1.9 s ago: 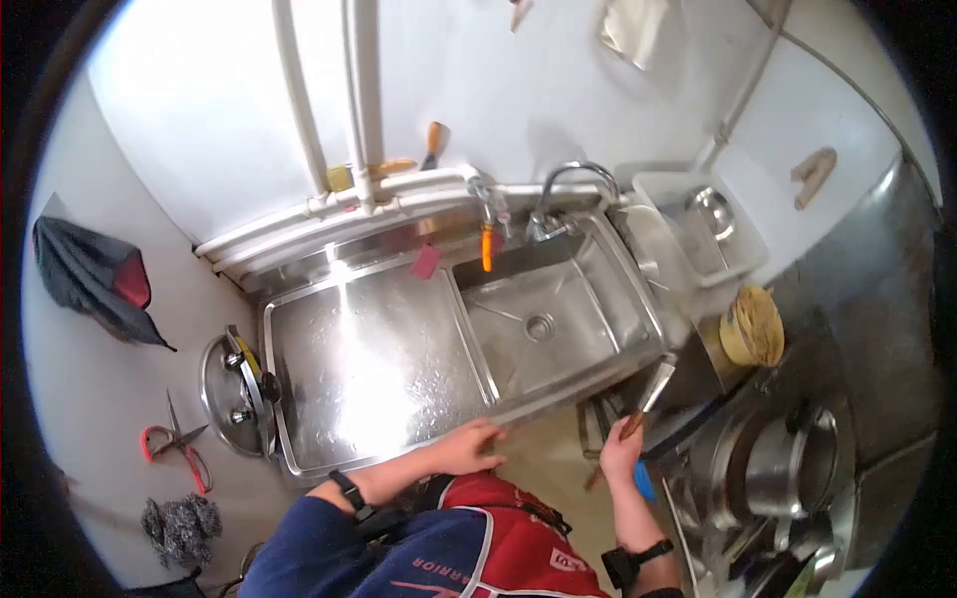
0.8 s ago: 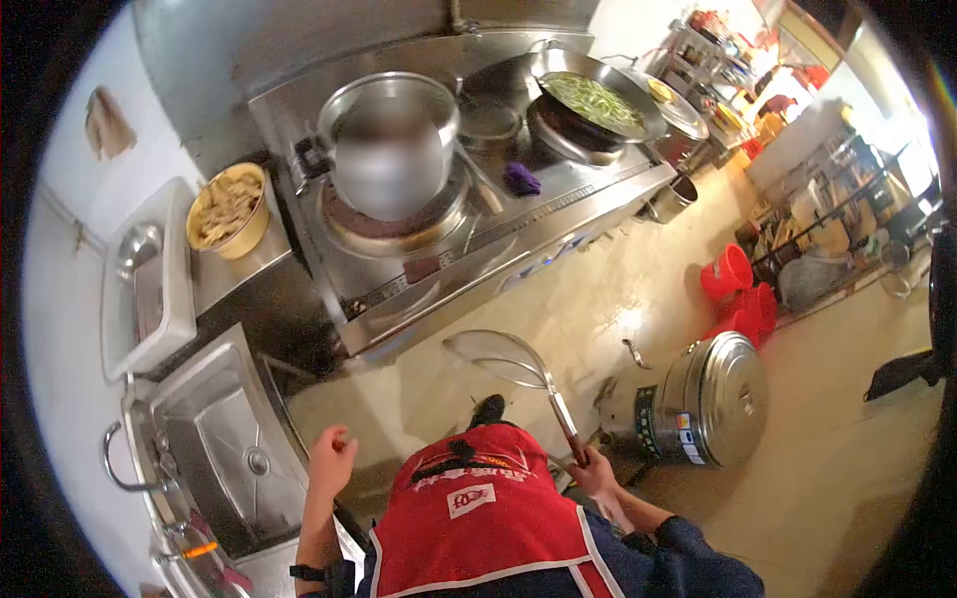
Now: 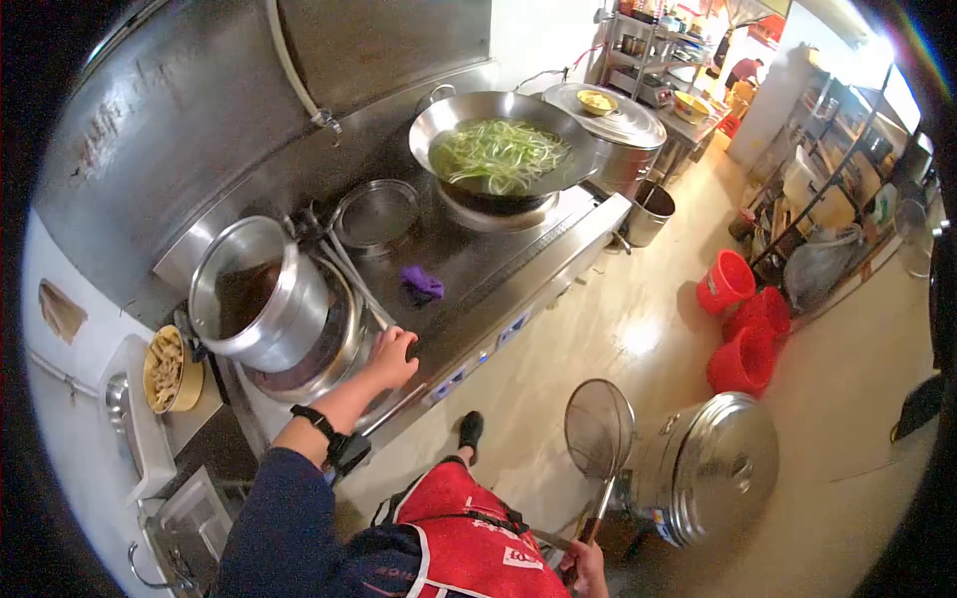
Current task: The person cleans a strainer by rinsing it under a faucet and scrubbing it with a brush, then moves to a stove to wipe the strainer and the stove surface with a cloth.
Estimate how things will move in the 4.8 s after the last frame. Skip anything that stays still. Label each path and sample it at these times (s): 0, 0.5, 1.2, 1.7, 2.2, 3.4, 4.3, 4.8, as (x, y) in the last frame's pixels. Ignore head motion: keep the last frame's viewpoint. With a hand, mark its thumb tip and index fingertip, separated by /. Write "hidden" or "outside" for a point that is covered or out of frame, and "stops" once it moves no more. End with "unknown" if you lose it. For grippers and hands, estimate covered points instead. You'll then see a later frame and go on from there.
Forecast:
mesh strainer with wooden handle: (601, 448) (655, 363) (668, 337) (674, 328) (674, 323) (692, 285) (711, 285) (657, 281)
purple and black cloth: (422, 283) (424, 283) (428, 263) (460, 247) (638, 258) (670, 289) (659, 267) (637, 346)
left hand: (415, 360)/(412, 339) (423, 291)/(424, 272) (412, 235)/(417, 238) (429, 227)/(450, 216) (662, 289)/(655, 282) (681, 318)/(676, 313) (674, 286)/(665, 279) (638, 321)/(646, 320)
right hand: (574, 538)/(573, 542) (641, 448)/(647, 455) (684, 412)/(684, 414) (692, 415)/(688, 414) (681, 404)/(677, 402) (704, 402)/(696, 399) (707, 401)/(702, 396) (663, 385)/(665, 383)

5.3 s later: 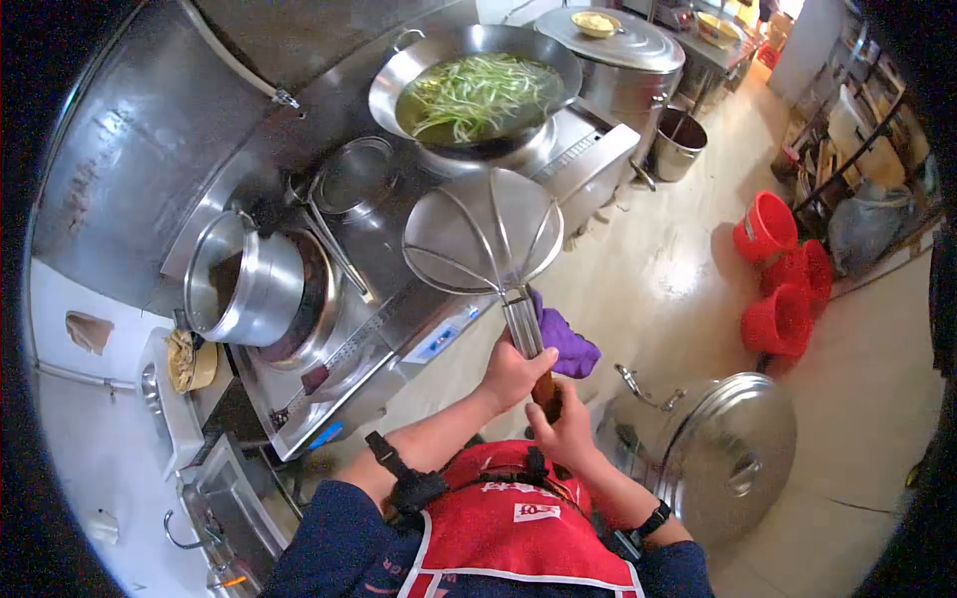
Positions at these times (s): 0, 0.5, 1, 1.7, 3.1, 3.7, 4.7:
mesh strainer with wooden handle: (496, 266) (374, 291) (392, 270) (407, 230) (360, 250) (361, 314) (381, 336)
purple and black cloth: (564, 344) (465, 359) (349, 356) (384, 286) (395, 241) (374, 299) (410, 256)
left hand: (555, 352)/(542, 328) (419, 402)/(419, 377) (424, 453)/(416, 441) (443, 408)/(435, 421) (393, 325)/(386, 329) (387, 396)/(377, 399) (383, 439)/(371, 428)
right hand: (538, 402)/(556, 378) (469, 378)/(474, 354) (373, 351)/(381, 340) (396, 289)/(414, 279) (379, 270)/(371, 254) (360, 344)/(350, 323) (411, 254)/(407, 219)

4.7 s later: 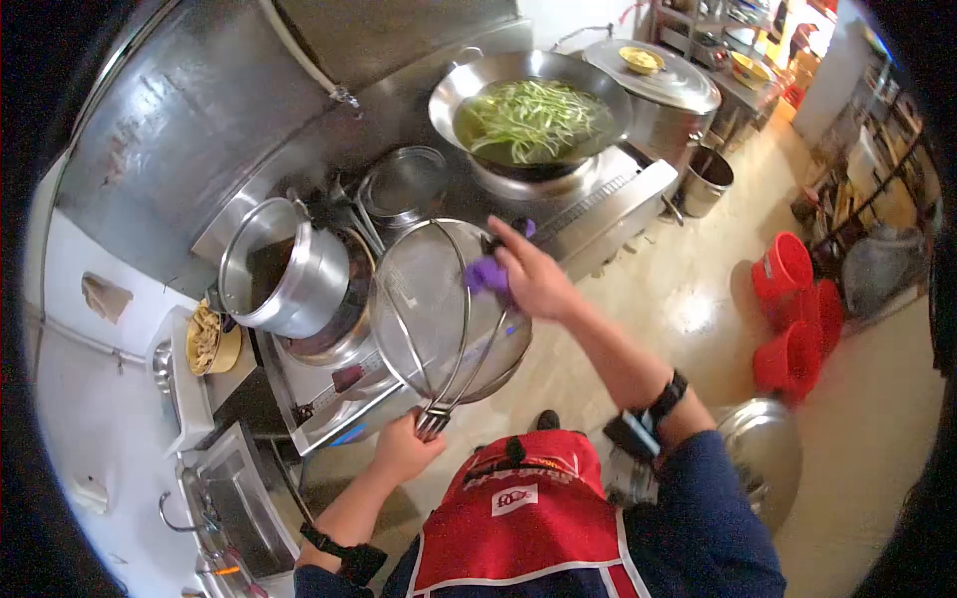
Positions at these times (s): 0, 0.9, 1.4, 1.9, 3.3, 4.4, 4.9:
mesh strainer with wooden handle: (449, 336) (484, 386) (472, 365) (481, 366) (425, 313) (350, 283) (352, 273)
purple and black cloth: (496, 262) (475, 280) (427, 354) hidden (500, 319) (445, 366) (460, 348)
left hand: (441, 436)/(428, 426) (443, 453)/(435, 439) (443, 446)/(433, 428) (402, 427)/(402, 416) (418, 403)/(407, 404) (380, 376)/(366, 366) (378, 362)/(369, 356)
right hand: (500, 259)/(496, 226) (467, 286)/(459, 250) (446, 410)/(429, 396) (447, 420)/(452, 400) (511, 299)/(482, 304) (498, 319)/(452, 332) (515, 342)/(517, 325)

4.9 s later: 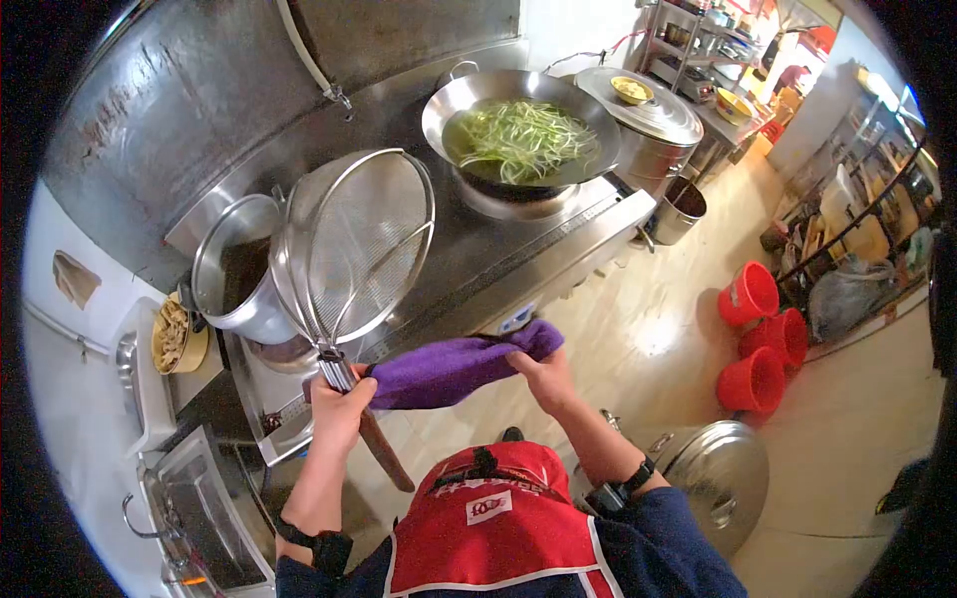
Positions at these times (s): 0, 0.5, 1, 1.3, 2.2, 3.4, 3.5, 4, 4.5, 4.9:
mesh strainer with wooden handle: (347, 284) (287, 268) (295, 274) (416, 273) (443, 339) (464, 348) (470, 349) (463, 341) (452, 345) (404, 376)
purple and black cloth: (453, 368) (448, 383) (448, 374) (436, 376) (553, 327) (539, 366) (502, 337) (460, 360) (494, 373) (627, 353)
left hand: (370, 379)/(360, 371) (337, 364)/(322, 359) (352, 371)/(335, 366) (433, 386)/(429, 375) (425, 427)/(423, 430) (430, 432)/(424, 434) (437, 434)/(431, 435) (432, 435)/(427, 433) (424, 451)/(422, 453) (387, 456)/(381, 461)
right hand: (507, 363)/(508, 346) (529, 378)/(533, 365) (533, 353)/(520, 355) (444, 350)/(424, 352) (549, 326)/(557, 302) (542, 334)/(533, 316) (515, 328)/(512, 290) (475, 383)/(466, 359) (513, 348)/(486, 348) (623, 344)/(607, 334)

